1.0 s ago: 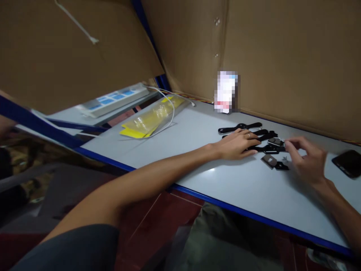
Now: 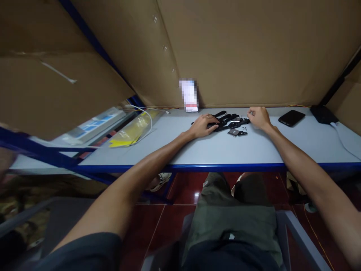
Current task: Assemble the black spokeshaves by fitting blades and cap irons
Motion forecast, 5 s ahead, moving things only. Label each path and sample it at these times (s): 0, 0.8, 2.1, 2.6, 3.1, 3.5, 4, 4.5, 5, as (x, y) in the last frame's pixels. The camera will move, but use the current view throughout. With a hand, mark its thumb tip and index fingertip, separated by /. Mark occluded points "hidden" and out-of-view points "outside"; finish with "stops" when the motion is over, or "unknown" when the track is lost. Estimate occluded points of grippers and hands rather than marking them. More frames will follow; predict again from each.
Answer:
black spokeshave body: (234, 125) (234, 125) (234, 125) (234, 125) (234, 125) (233, 126) (226, 129) stops
slotted steel blade: (234, 132) (234, 132) (234, 132) (234, 132) (234, 132) (234, 132) (234, 132) (233, 137) (234, 121)

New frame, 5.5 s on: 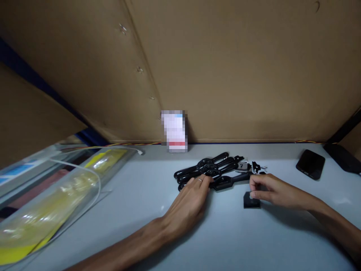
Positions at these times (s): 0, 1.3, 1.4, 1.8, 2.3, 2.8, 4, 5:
black spokeshave body: (223, 183) (237, 213) stops
slotted steel blade: (252, 199) (237, 206) stops
black cap iron: (256, 200) (256, 200) (256, 200) (256, 200) (261, 187) (265, 178) (234, 208) (234, 208)
small silver thumbscrew: (257, 185) (257, 185) (257, 185) (257, 185) hidden hidden hidden (251, 176)
left hand: (204, 191)/(212, 186) (221, 212)/(223, 215) (220, 213)/(224, 216) (216, 214)/(223, 215) (219, 212)/(224, 214) stops
right hand: (252, 195)/(258, 197) (240, 198)/(242, 204) (239, 198)/(242, 204) (240, 198)/(243, 204) (254, 172)/(255, 178) (266, 176)/(268, 179) (264, 164)/(265, 163) (254, 178)/(253, 182)

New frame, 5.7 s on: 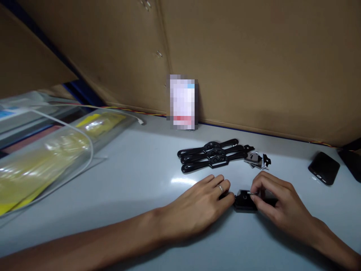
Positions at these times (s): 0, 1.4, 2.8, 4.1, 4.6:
black spokeshave body: (245, 204) (244, 206) (247, 212) stops
small silver thumbscrew: (250, 194) (241, 196) (245, 200) (248, 201) (244, 201)
left hand: (227, 200)/(227, 203) (227, 200)/(227, 203) (225, 205)/(229, 207) (226, 205)/(231, 205) (228, 204)/(238, 202)
right hand: (255, 193)/(256, 200) (247, 197)/(238, 202) (248, 195)/(255, 207) (249, 196)/(256, 209) (248, 205)/(242, 208)

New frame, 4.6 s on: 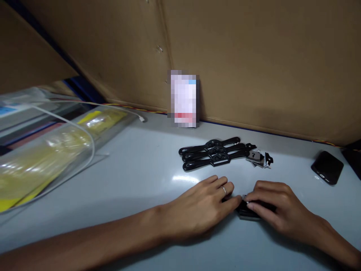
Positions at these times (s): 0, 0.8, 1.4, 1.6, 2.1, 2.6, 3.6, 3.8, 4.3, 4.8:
right hand: (250, 204)/(244, 207) (246, 199)/(250, 207) (252, 194)/(263, 215) (251, 196)/(266, 218) (248, 199)/(242, 203) (250, 195)/(250, 204) (260, 207)/(246, 212) (258, 206)/(245, 209) (251, 203)/(244, 210) (251, 200)/(253, 209)

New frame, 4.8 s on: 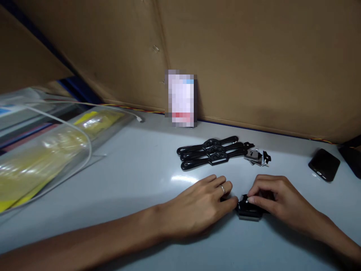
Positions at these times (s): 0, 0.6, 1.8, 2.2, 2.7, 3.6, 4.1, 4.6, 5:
left hand: (226, 202)/(234, 203) (225, 203)/(235, 203) (229, 206)/(242, 196) (227, 207)/(240, 198) (225, 203)/(235, 202) stops
right hand: (249, 198)/(251, 206) (249, 200)/(259, 217) (247, 189)/(268, 202) (254, 183)/(272, 203) (250, 187)/(273, 202) (249, 189)/(271, 208) (257, 201)/(259, 216) (258, 204)/(253, 216) (258, 206)/(253, 217)

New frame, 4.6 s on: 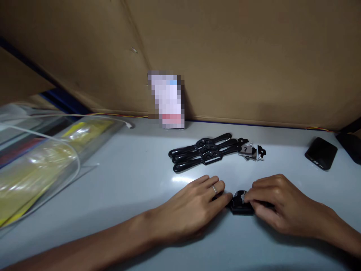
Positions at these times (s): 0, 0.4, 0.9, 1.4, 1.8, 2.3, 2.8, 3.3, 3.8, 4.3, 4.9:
black spokeshave body: (243, 206) (242, 206) (243, 206) (243, 206) (243, 206) (241, 207) (240, 208) (241, 208) (282, 185) (291, 186) (291, 186)
black spokeshave body: (211, 157) (211, 157) (211, 157) (211, 157) (211, 157) (211, 157) (211, 157) (211, 157) (212, 156) (221, 169) (231, 195)
slotted steel blade: (248, 150) (248, 150) (248, 150) (248, 150) (248, 150) (248, 150) (248, 150) (248, 150) (248, 150) (251, 152) (265, 157)
black cap iron: (262, 151) (262, 151) (262, 151) (262, 151) (262, 151) (262, 151) (262, 151) (262, 151) (262, 151) (266, 154) (272, 157)
left hand: (221, 201)/(230, 198) (221, 201)/(231, 199) (221, 203)/(234, 195) (220, 202)/(233, 195) (219, 204)/(233, 195) (220, 204)/(233, 195) (222, 205)/(230, 199) (217, 187)/(228, 183) (210, 178)/(220, 164) (206, 186)/(227, 167) (210, 196)/(230, 186)
right hand: (252, 199)/(248, 211) (252, 201)/(248, 212) (252, 188)/(245, 194) (254, 190)/(244, 196) (253, 193)/(245, 200) (242, 199)/(251, 204) (241, 193)/(249, 201) (240, 204)/(236, 194) (287, 189)/(269, 188) (256, 159)/(250, 148) (263, 162)/(262, 155)

